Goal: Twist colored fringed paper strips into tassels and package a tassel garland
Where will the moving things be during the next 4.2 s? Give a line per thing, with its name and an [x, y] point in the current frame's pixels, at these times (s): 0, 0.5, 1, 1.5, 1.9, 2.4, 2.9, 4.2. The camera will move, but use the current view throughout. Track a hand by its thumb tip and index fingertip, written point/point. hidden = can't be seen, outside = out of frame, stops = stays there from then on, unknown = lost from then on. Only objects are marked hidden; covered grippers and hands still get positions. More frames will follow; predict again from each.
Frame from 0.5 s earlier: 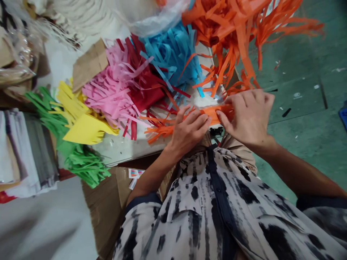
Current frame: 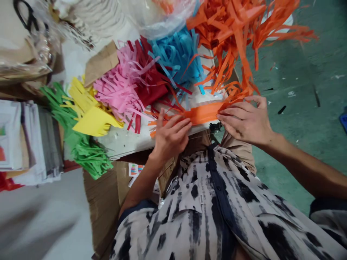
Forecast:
orange fringed paper sheet: [203, 114] [211, 111] [207, 110] [207, 111] [206, 111] [201, 113] [212, 110] [208, 111]
left hand: [187, 131]/[195, 127] [209, 122]/[213, 118] [197, 116]/[195, 119] [196, 113]/[192, 119] [197, 112]/[196, 110] [177, 121]/[181, 124] [205, 114]/[208, 114] [202, 111]/[205, 113]
right hand: [222, 123]/[216, 122] [221, 120]/[218, 116] [219, 109]/[219, 110] [216, 106]/[214, 104] [216, 106]/[218, 102] [228, 114]/[221, 113] [219, 113]/[219, 113] [217, 112]/[209, 114]

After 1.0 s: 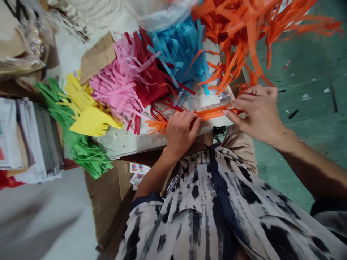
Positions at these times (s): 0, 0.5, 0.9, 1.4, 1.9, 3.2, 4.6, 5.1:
orange fringed paper sheet: [210, 113] [210, 113] [209, 113] [204, 115] [217, 112] [212, 113] [209, 111] [209, 111]
left hand: [200, 119]/[197, 122] [199, 115]/[194, 121] [200, 114]/[199, 112] [179, 124]/[182, 127] [209, 116]/[212, 116] [205, 114]/[208, 116] [204, 110]/[195, 112] [204, 114]/[207, 115]
right hand: [224, 112]/[223, 112] [221, 109]/[218, 106] [220, 109]/[223, 103] [233, 117]/[225, 116] [223, 117]/[223, 116] [222, 115]/[212, 117] [220, 109]/[224, 109] [234, 97]/[222, 103]

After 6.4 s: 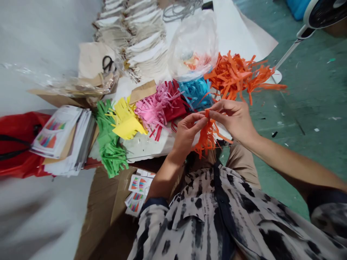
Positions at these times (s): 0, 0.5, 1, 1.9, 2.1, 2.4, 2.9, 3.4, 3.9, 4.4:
orange fringed paper sheet: [207, 134] [198, 131] [192, 125] [192, 125] [193, 124] [194, 124] [199, 127] [203, 128] [208, 128] [212, 128]
left hand: [210, 118]/[206, 120] [197, 110]/[195, 112] [189, 103]/[189, 105] [190, 106]/[191, 106] [194, 110]/[195, 110] [196, 113]/[198, 113] [206, 120]/[205, 117] [215, 125]/[211, 120] [219, 123]/[218, 124] [222, 123]/[221, 125]
right hand: [205, 112]/[207, 116] [192, 93]/[195, 98] [190, 68]/[192, 73] [195, 105]/[195, 106] [199, 108]/[197, 110] [203, 111]/[202, 112] [207, 118]/[207, 120] [214, 124]/[215, 125] [220, 123]/[220, 123] [227, 122]/[227, 122]

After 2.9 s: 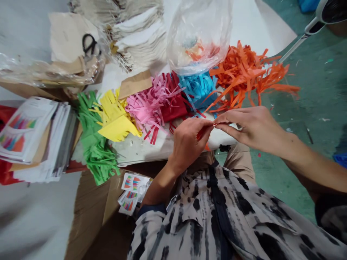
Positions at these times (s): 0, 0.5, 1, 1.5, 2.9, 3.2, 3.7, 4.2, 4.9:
orange fringed paper sheet: [204, 133] [207, 134] [211, 135] [215, 135] [296, 60] [275, 86] stops
left hand: [214, 127]/[214, 125] [226, 135]/[221, 129] [230, 133]/[228, 133] [234, 133]/[231, 134] [227, 95]/[224, 100] [200, 109]/[202, 107] [193, 100]/[197, 99] [182, 108]/[190, 102] [192, 93]/[191, 85]
right hand: [217, 127]/[216, 127] [225, 134]/[226, 134] [233, 134]/[231, 132] [243, 134]/[240, 132] [285, 72]/[273, 78] [246, 104]/[252, 101] [201, 105]/[199, 108] [200, 97]/[200, 100] [199, 84]/[205, 86]

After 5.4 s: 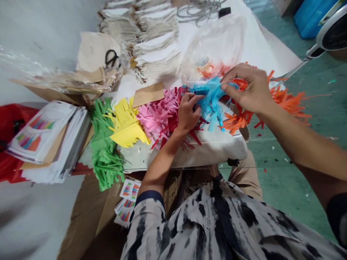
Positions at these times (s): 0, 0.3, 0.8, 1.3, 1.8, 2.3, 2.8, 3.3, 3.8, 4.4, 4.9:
blue fringed paper sheet: [214, 92] [242, 70] [255, 136] [260, 175] [243, 143] [224, 146] [225, 148] [221, 149] [219, 150] [220, 148] [231, 149]
left hand: [197, 104]/[204, 98] [198, 105]/[202, 108] [263, 129]/[243, 119] [255, 177]/[234, 167] [240, 150]/[234, 136] [214, 150]/[218, 150] [214, 159]/[217, 158] [211, 151]/[209, 153] [208, 151]/[205, 151] [225, 168]/[229, 158] [228, 168]/[229, 156]
right hand: [217, 89]/[222, 89] [268, 49]/[260, 49] [273, 126]/[274, 129] [262, 174]/[261, 169] [253, 138]/[255, 133] [239, 148]/[236, 153] [242, 156]/[238, 154] [236, 151]/[233, 152] [233, 150]/[231, 147] [230, 148]/[228, 144] [254, 148]/[248, 144]

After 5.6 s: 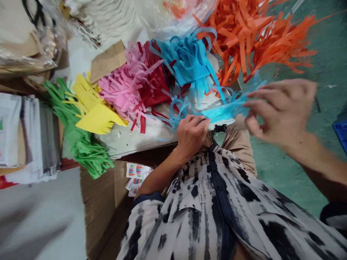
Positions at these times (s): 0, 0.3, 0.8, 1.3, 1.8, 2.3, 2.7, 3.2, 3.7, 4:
blue fringed paper sheet: [221, 113] [219, 113] [207, 118] [208, 120] [212, 121] [212, 122] [211, 120] [211, 120] [218, 118] [219, 118]
left hand: [208, 123]/[210, 121] [207, 124]/[210, 121] [196, 128]/[201, 124] [204, 138]/[208, 127] [204, 135]/[207, 125] [202, 132]/[205, 127] [200, 126]/[198, 127] [197, 119]/[192, 125] [220, 138]/[223, 125] [218, 136]/[219, 126]
right hand: [239, 116]/[234, 112] [242, 114]/[236, 112] [217, 128]/[208, 123] [220, 128]/[216, 126] [222, 126]/[219, 126] [225, 126]/[223, 127] [225, 123]/[228, 122] [223, 116]/[224, 118] [233, 115]/[233, 109] [231, 126]/[223, 121]

